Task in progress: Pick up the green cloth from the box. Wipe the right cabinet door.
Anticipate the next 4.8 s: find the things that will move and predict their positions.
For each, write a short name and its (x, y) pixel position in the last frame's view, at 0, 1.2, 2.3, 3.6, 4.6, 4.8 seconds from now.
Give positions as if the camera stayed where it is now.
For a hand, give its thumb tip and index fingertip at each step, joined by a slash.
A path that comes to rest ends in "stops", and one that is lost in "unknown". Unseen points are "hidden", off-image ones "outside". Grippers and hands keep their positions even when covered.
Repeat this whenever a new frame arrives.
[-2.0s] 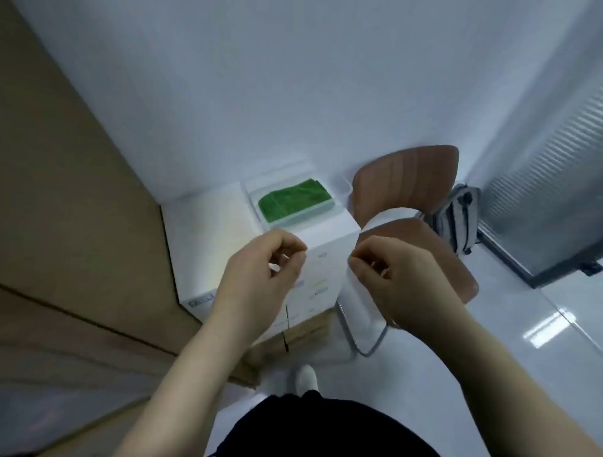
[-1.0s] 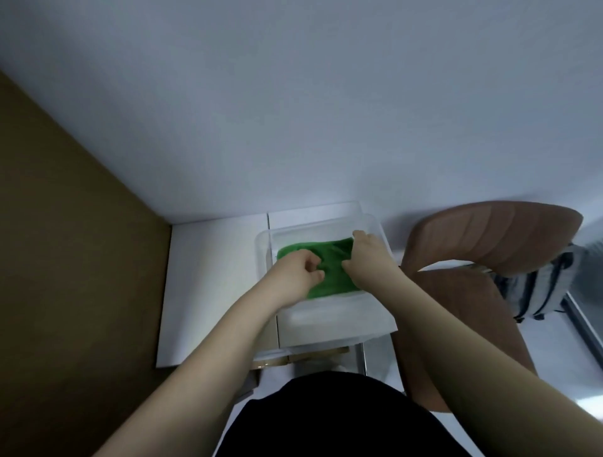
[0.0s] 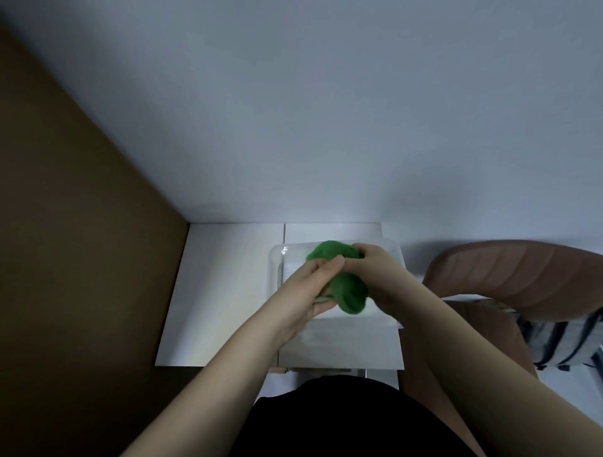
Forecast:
green cloth: (343, 275) (270, 388) hidden hidden hidden hidden
left hand: (348, 264)/(347, 270) (223, 326)/(240, 327) unknown
right hand: (331, 266)/(329, 266) (300, 391)/(257, 362) unknown

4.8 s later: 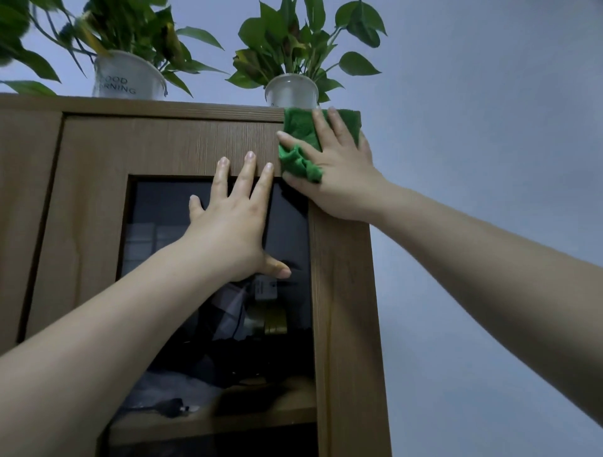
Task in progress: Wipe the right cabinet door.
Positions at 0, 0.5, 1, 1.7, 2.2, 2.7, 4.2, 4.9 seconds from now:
green cloth: (316, 139) (343, 170) (337, 200) (346, 325) (335, 267) (361, 359) outside (350, 404)
left hand: (293, 276)/(269, 160) (292, 276)/(267, 162) (291, 275)/(272, 162) (290, 273)/(274, 171) (300, 434)/(286, 302) (294, 451)/(275, 319) outside/(275, 432) outside/(277, 448)
right hand: (283, 172)/(280, 131) (330, 206)/(315, 163) (331, 238)/(308, 196) (354, 366)/(316, 333) (310, 309)/(311, 251) (370, 393)/(333, 354) outside (317, 448)/(319, 377)

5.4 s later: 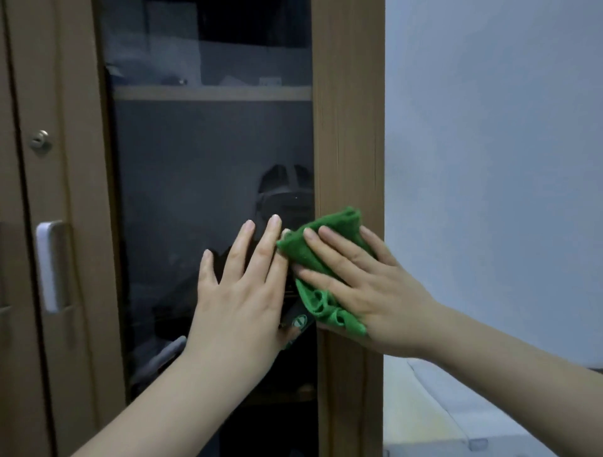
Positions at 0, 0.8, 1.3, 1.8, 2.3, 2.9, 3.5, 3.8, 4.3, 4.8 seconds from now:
green cloth: (326, 266) (317, 345) (339, 303) (325, 414) (354, 363) outside outside outside outside outside
left hand: (294, 330)/(274, 240) (301, 415)/(281, 323) (298, 411)/(281, 312) (286, 402)/(281, 313) (292, 421)/(289, 371) outside/(286, 441) outside outside outside outside
right hand: (319, 307)/(298, 260) (302, 392)/(293, 330) (318, 343)/(313, 276) outside/(300, 398) (318, 404)/(323, 338) outside outside outside outside outside

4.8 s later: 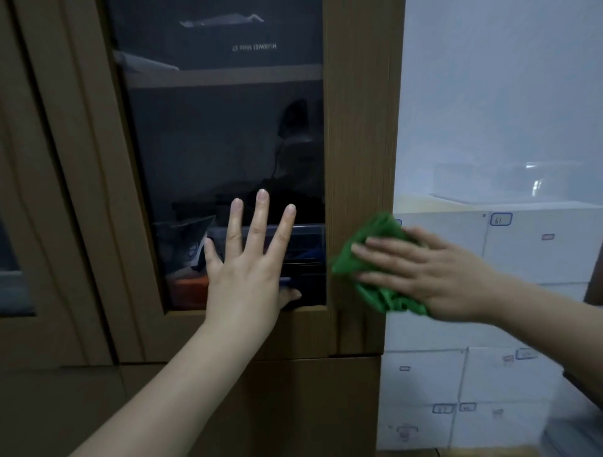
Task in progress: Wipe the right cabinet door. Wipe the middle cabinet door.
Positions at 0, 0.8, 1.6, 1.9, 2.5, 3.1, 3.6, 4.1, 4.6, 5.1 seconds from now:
green cloth: (379, 264) (381, 311) (330, 339) (360, 343) (401, 320) (340, 275) (323, 21) outside hidden hidden
left hand: (297, 295)/(284, 206) (295, 337)/(285, 246) (273, 334)/(281, 257) (292, 331)/(282, 257) (309, 311)/(290, 256) (314, 290)/(307, 263) outside/(283, 32) outside outside outside
right hand: (402, 277)/(355, 256) (409, 324)/(361, 302) (358, 361)/(309, 350) (388, 359)/(357, 368) (407, 301)/(372, 287) (341, 236)/(318, 243) (347, 25)/(309, 52) outside outside unknown

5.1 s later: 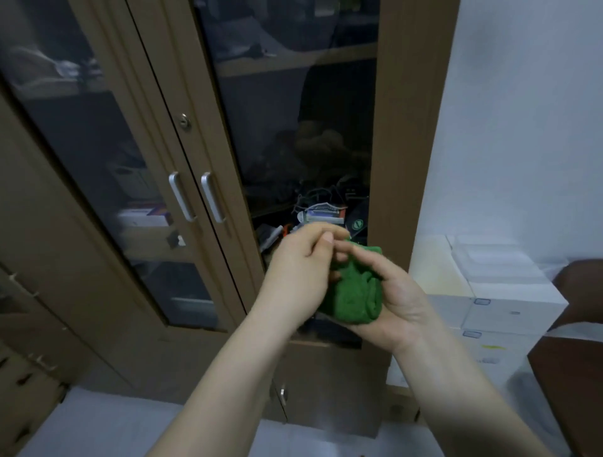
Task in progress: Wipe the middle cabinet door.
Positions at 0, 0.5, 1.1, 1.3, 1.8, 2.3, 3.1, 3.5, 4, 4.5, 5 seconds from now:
green cloth: (353, 285) (234, 151) outside outside outside outside outside outside outside outside outside
left hand: (325, 232)/(349, 233) (192, 117)/(227, 140) outside outside outside outside outside outside outside outside (98, 48)/outside
right hand: (348, 248)/(329, 251) (247, 131)/(218, 120) outside outside outside outside outside outside outside outside (97, 26)/outside

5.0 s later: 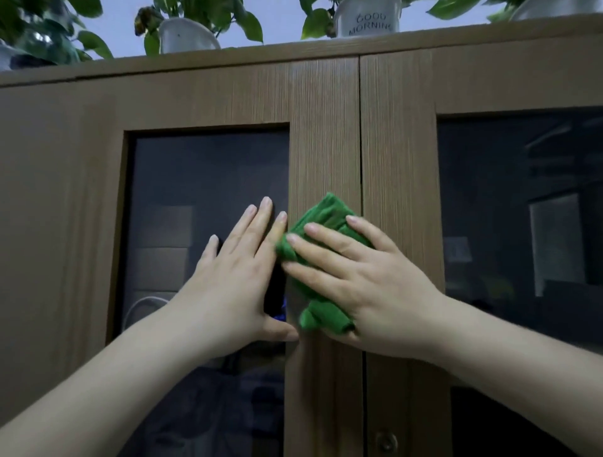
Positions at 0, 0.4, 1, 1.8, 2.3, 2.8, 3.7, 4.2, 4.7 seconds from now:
green cloth: (324, 262) (347, 191) (365, 214) (395, 398) (311, 348) (349, 356) outside outside outside
left hand: (303, 338)/(282, 208) (302, 338)/(285, 209) (307, 375)/(279, 255) (296, 413)/(277, 304) outside/(273, 328) outside/(274, 344) outside/(257, 387) outside/(258, 388) outside/(259, 419)
right hand: (318, 317)/(292, 263) (333, 242)/(333, 178) (368, 264)/(344, 219) (411, 447)/(366, 394) (294, 416)/(290, 341) (358, 415)/(329, 362) outside outside outside

